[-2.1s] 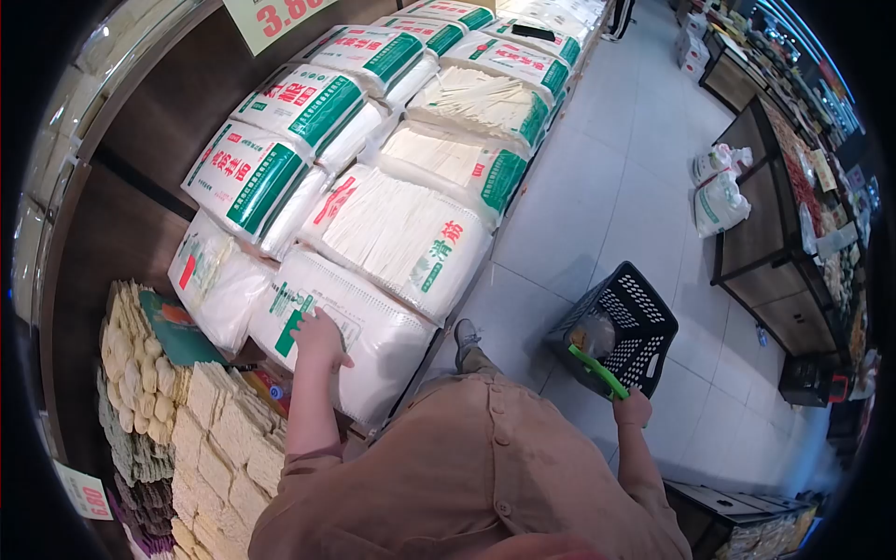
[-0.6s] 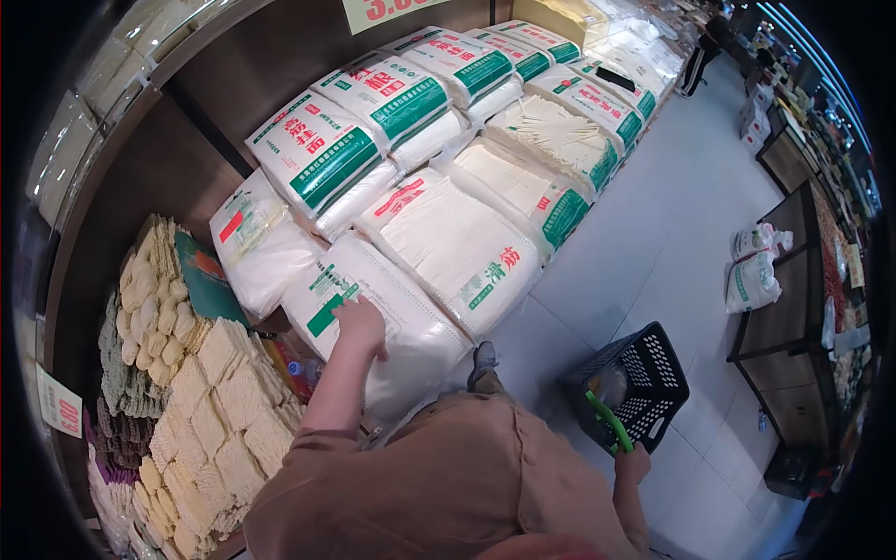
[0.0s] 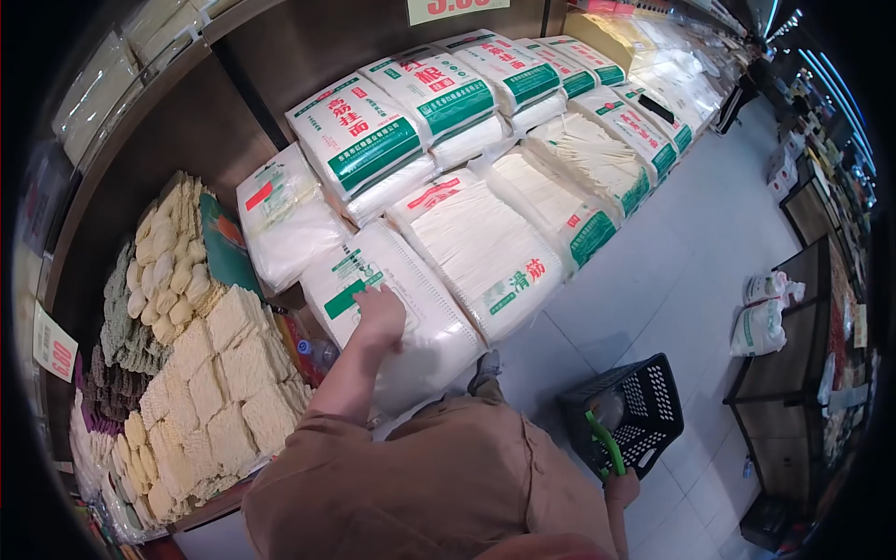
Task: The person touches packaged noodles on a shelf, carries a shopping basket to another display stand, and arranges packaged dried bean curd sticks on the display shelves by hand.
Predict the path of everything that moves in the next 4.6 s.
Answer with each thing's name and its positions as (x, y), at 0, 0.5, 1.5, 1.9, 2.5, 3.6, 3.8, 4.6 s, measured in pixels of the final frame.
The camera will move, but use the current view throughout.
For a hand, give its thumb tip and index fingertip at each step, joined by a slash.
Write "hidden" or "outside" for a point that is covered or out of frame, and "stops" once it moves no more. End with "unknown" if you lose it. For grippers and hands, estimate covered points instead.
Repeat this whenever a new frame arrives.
right hand: (616, 471)/(622, 476) (615, 468)/(621, 478) (616, 469)/(621, 477) (615, 469)/(621, 477) (615, 469)/(621, 477) (620, 464)/(624, 473) (621, 461)/(625, 470) (633, 448)/(635, 457)

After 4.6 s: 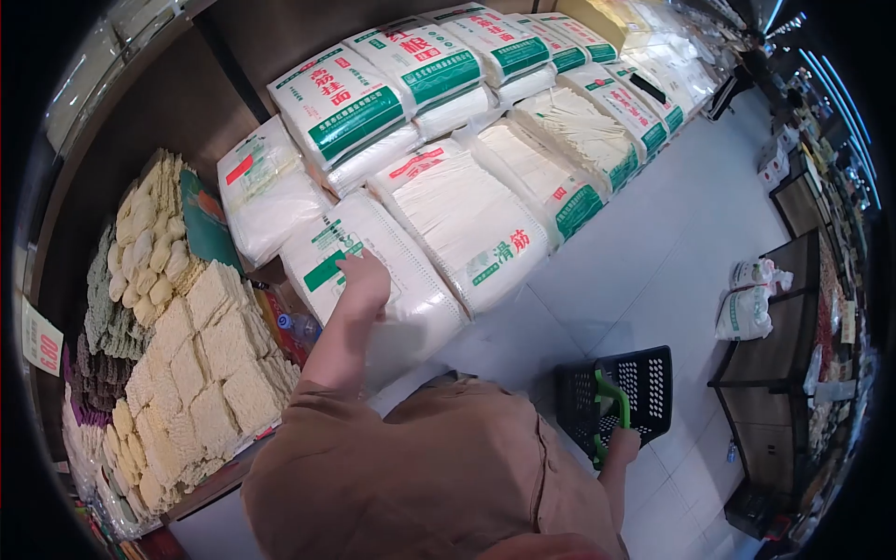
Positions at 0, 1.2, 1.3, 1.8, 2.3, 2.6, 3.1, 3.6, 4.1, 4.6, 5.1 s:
black shopping basket with green handle: (616, 403) (646, 404) (649, 403) (655, 400) (657, 403) (652, 405) (660, 427) (656, 459) (650, 493) (656, 515) (657, 532)
left hand: (375, 319)/(362, 251) (375, 320)/(358, 248) (376, 322)/(358, 249) (449, 288)/(438, 227) (669, 403)/(696, 402) (682, 410)/(680, 410) (708, 398)/(707, 400) (712, 441)/(711, 440) (707, 483)/(706, 481) (715, 509)/(714, 507) (712, 528)/(712, 526)
right hand: (619, 426)/(622, 436) (672, 421)/(675, 430) (677, 423)/(679, 432) (681, 421)/(683, 430) (672, 439)/(674, 444) (675, 440)/(675, 444) (696, 423)/(692, 427) (699, 452)/(694, 456) (695, 492)/(691, 494) (699, 518)/(696, 519) (699, 539)/(695, 539)

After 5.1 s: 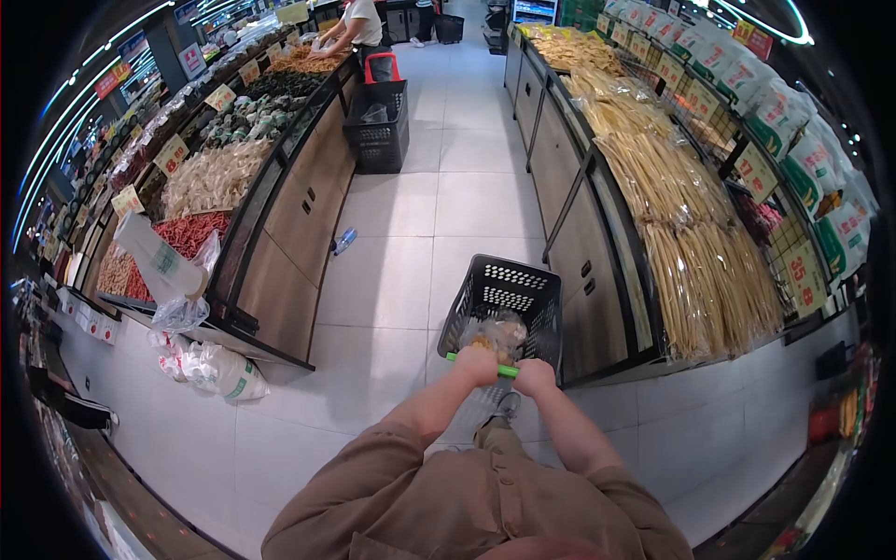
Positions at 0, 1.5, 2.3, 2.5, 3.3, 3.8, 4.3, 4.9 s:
black shopping basket with green handle: (503, 315) (516, 217) (540, 215) (556, 230) stops
left hand: (491, 374)/(486, 369) (520, 234)/(513, 231) (596, 237)/(605, 217) (646, 253)/(658, 234) (700, 275)/(709, 255) (738, 310)/(725, 306) (741, 307)/(737, 305) (739, 313)/(734, 310)
right hand: (518, 380)/(519, 376) (541, 237)/(542, 227) (682, 390)/(678, 400) (714, 360)/(712, 375) (737, 354)/(734, 372) (745, 345)/(740, 344) (757, 356)/(743, 348) (752, 323)/(739, 317)

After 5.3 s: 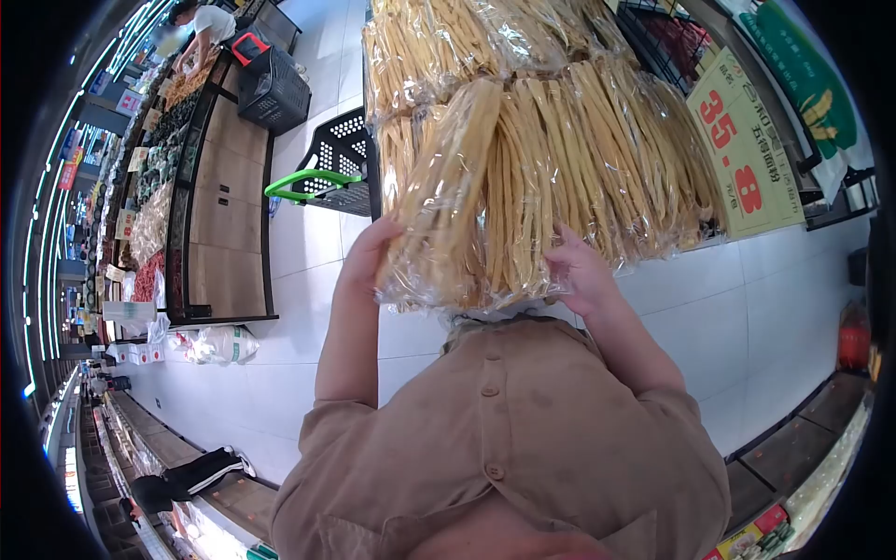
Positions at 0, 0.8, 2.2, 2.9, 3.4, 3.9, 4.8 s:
clear pack of dried bean curd sticks: (441, 203) (478, 196) (498, 173) stops
clear pack of dried bean curd sticks: (630, 165) (630, 165) (630, 165) (629, 171) (654, 204) (670, 168) (676, 150)
clear pack of dried bean curd sticks: hidden hidden hidden hidden hidden (652, 187) (630, 153)
left hand: (399, 225)/(424, 206) (493, 251)/(460, 212) (538, 250)/(531, 200) (608, 186)/(607, 185) (605, 104)/(611, 111) (637, 74)/(633, 76) (631, 146)/(588, 132)
right hand: (542, 253)/(537, 224) (561, 288)/(566, 240) (657, 190)/(669, 177) (633, 246)/(657, 218) (693, 309)/(712, 256) (705, 253)/(705, 236) (674, 267)/(678, 245)

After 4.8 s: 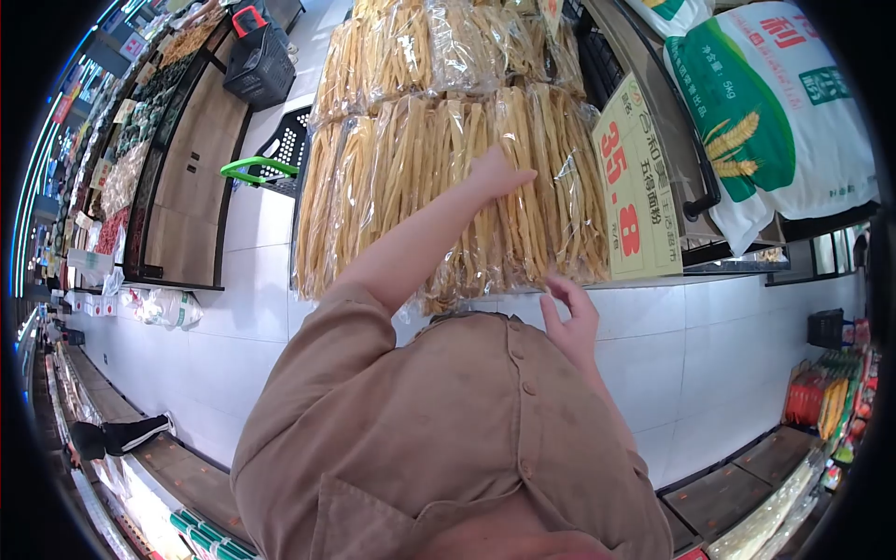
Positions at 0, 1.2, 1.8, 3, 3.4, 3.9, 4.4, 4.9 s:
clear pack of dried bean curd sticks: (521, 182) (515, 203) (497, 197) (494, 187) (476, 187) (462, 190) (463, 186) (462, 196)
left hand: (533, 175)/(497, 157) (480, 132)/(517, 144) (490, 136)/(498, 140) (530, 231)/(527, 184) (463, 206)/(443, 174) (430, 176)/(429, 165) (400, 182)/(415, 186) (462, 176)/(484, 187)
right hand: (542, 300)/(552, 279) (561, 265)/(530, 221) (516, 266)/(507, 254) (514, 283)/(528, 244) (472, 303)/(475, 261) (451, 287)/(436, 242) (480, 265)/(469, 230) (464, 290)/(486, 249)

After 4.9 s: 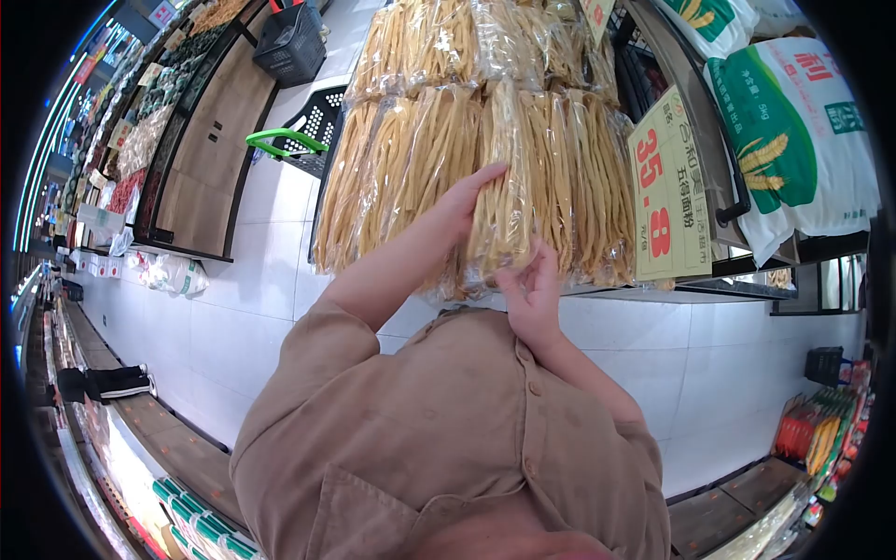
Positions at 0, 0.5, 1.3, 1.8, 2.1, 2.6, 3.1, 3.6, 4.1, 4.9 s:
clear pack of dried bean curd sticks: (434, 175) (434, 175) (434, 175) (423, 184) (397, 175) (416, 190) (427, 190) (440, 181) stops
left hand: (503, 164)/(522, 178) (498, 210)/(464, 165) (437, 204)/(402, 157) (421, 180)/(408, 160) (375, 166)/(408, 156) (381, 171)/(433, 170) (415, 158)/(399, 138) (456, 182)/(460, 141) (461, 192)/(462, 149) (618, 273)/(633, 230)
right hand: (498, 273)/(522, 236) (504, 304)/(524, 259) (485, 290)/(496, 237) (484, 288)/(495, 233) (473, 254)/(482, 224) (421, 259)/(426, 240) (429, 278)/(436, 248) (494, 298)/(506, 251) (550, 319)/(560, 281) (633, 257)/(621, 258)

